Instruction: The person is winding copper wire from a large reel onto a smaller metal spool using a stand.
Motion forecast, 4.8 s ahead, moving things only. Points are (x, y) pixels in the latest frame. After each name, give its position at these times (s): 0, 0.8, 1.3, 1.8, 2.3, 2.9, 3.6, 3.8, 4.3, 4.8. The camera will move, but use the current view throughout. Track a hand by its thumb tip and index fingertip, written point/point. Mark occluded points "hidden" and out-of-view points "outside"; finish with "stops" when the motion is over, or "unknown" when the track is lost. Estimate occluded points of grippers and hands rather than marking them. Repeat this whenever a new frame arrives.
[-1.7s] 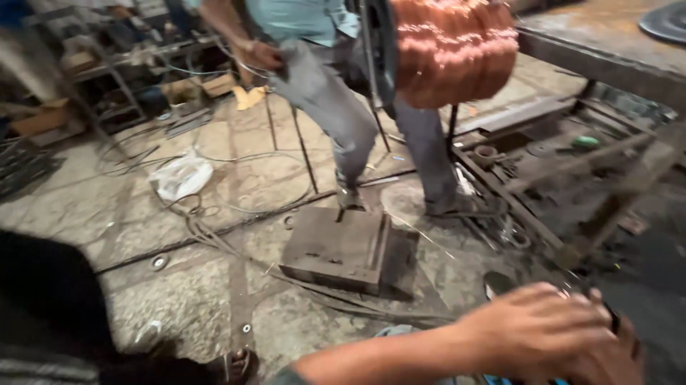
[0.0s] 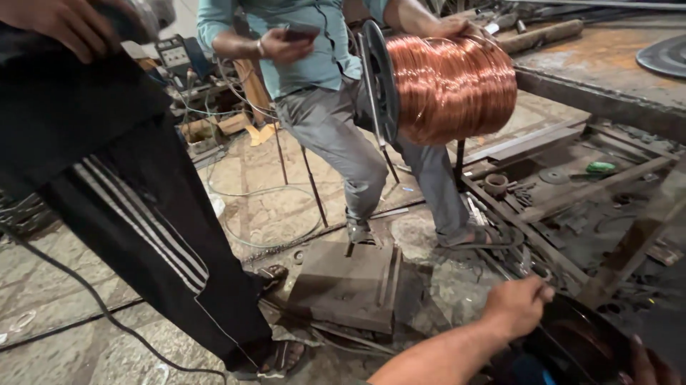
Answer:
small black wire spool: (579, 344) (580, 346) (569, 329) (592, 342) (588, 342) (572, 342) (574, 347) (580, 355) (579, 361) (562, 347)
thin copper wire strand: (547, 287) (537, 284) (529, 284) (522, 284) (498, 287) (523, 280) (550, 295) (566, 301) (587, 347) (549, 291)
left hand: (549, 290)/(543, 290) (543, 285)/(534, 284) (526, 288)/(520, 284) (524, 281)/(515, 282) (499, 281)/(491, 288) (526, 278)/(523, 282) (553, 295)/(545, 293) (569, 301)/(566, 316) (584, 346)/(566, 343) (549, 278)/(539, 287)
right hand: (645, 357)/(655, 336) outside/(645, 337) (577, 384)/(627, 339) (578, 381)/(644, 341) (576, 384)/(639, 350) outside/(635, 334) outside/(629, 338) outside/(632, 338) outside/(606, 335) (564, 383)/(614, 327)

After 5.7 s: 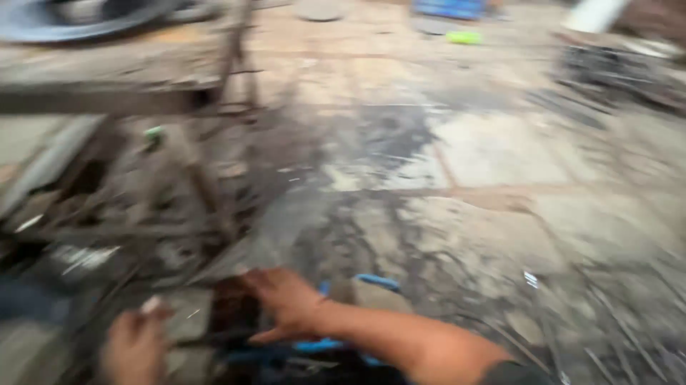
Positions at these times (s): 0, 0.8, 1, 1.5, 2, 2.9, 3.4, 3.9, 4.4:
small black wire spool: (234, 310) (242, 309) (244, 309) (250, 308) (236, 308) (236, 308) (248, 300) (243, 304) (237, 307)

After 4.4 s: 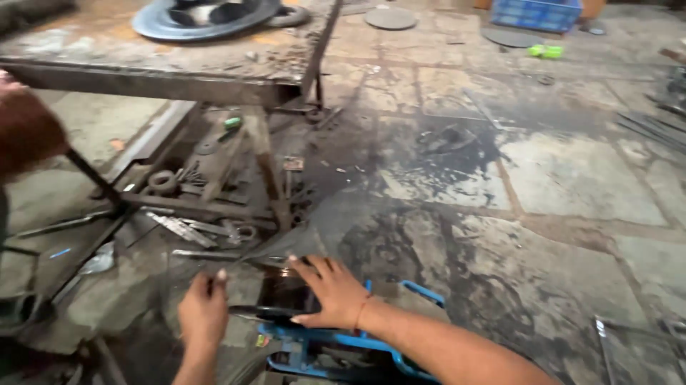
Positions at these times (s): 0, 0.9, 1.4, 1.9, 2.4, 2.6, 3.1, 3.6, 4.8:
small black wire spool: (283, 291) (276, 290) (275, 293) (281, 291) (284, 293) (288, 293) (284, 290) (280, 294) (269, 291)
thin copper wire strand: (223, 273) (220, 272) (219, 272) (218, 273) (207, 279) (212, 275) (218, 274) stops

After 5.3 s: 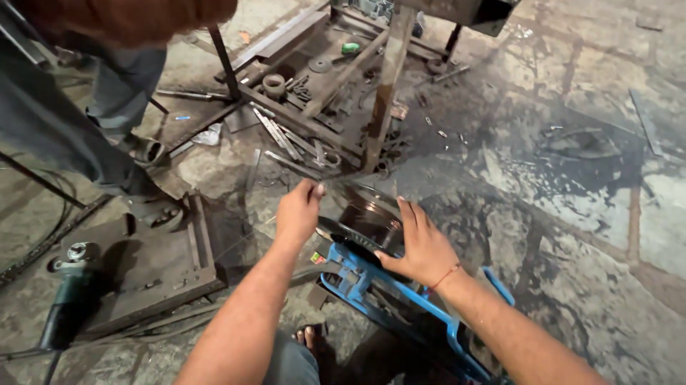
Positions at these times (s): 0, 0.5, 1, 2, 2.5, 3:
small black wire spool: (367, 219) (372, 222) (374, 230) (381, 241) (388, 241) (376, 229)
thin copper wire strand: (320, 187) (340, 197) (343, 197) (355, 208) (361, 213) (362, 211)
left hand: (321, 189)/(318, 191) (343, 198)/(336, 196) (339, 197)/(337, 193) (354, 218)/(352, 209) (366, 215)/(364, 209) (366, 213)/(361, 208)
right hand: (379, 255)/(404, 197) (399, 272)/(430, 220) (384, 267)/(417, 199) (394, 278)/(425, 223) (399, 281)/(432, 218) (382, 260)/(399, 195)

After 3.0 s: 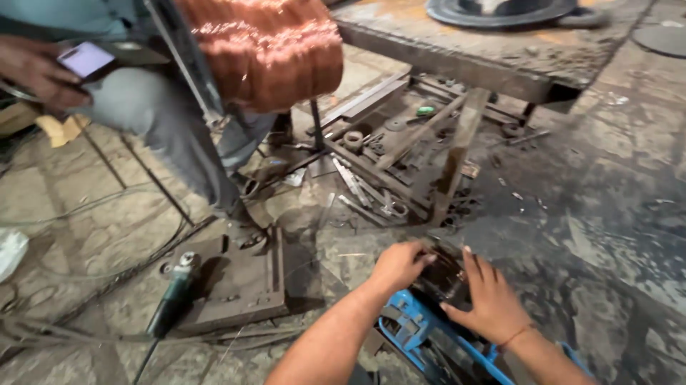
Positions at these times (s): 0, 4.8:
small black wire spool: (442, 275) (559, 306)
left hand: (433, 259)/(428, 254) (417, 256)/(414, 248)
right hand: (445, 307)/(467, 245) (456, 283)/(465, 257)

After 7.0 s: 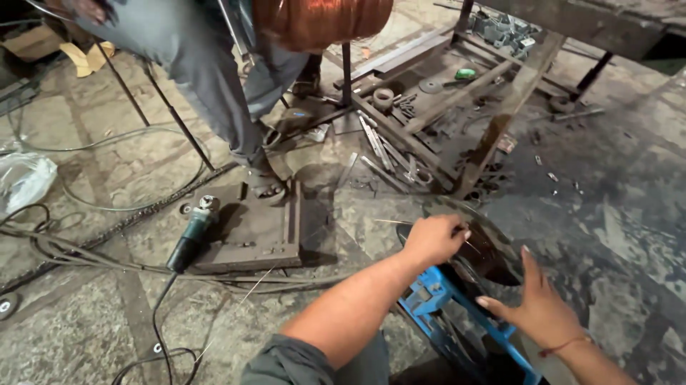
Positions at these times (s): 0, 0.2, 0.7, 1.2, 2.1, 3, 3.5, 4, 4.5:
small black wire spool: (480, 255) (472, 247) (469, 259) (468, 250) (456, 246) (467, 249) (460, 240) (461, 239) (456, 239)
thin copper wire strand: (465, 236) (464, 233) (465, 237) (459, 234) (431, 227) (454, 244) (442, 248) (457, 237) (411, 169)
left hand: (468, 234)/(461, 226) (466, 233)/(460, 228) (467, 237)/(460, 232) (462, 235)/(455, 230) (432, 226)/(429, 219) (456, 261)/(445, 248) (454, 273)/(434, 265) (464, 237)/(449, 232) (410, 163)/(419, 173)
right hand: (482, 301)/(528, 249) (463, 279)/(500, 223) (466, 281)/(485, 230) (465, 283)/(481, 246) (462, 281)/(484, 243) (465, 283)/(482, 252) (463, 278)/(478, 253) (460, 272)/(474, 267) (500, 255)/(505, 249)

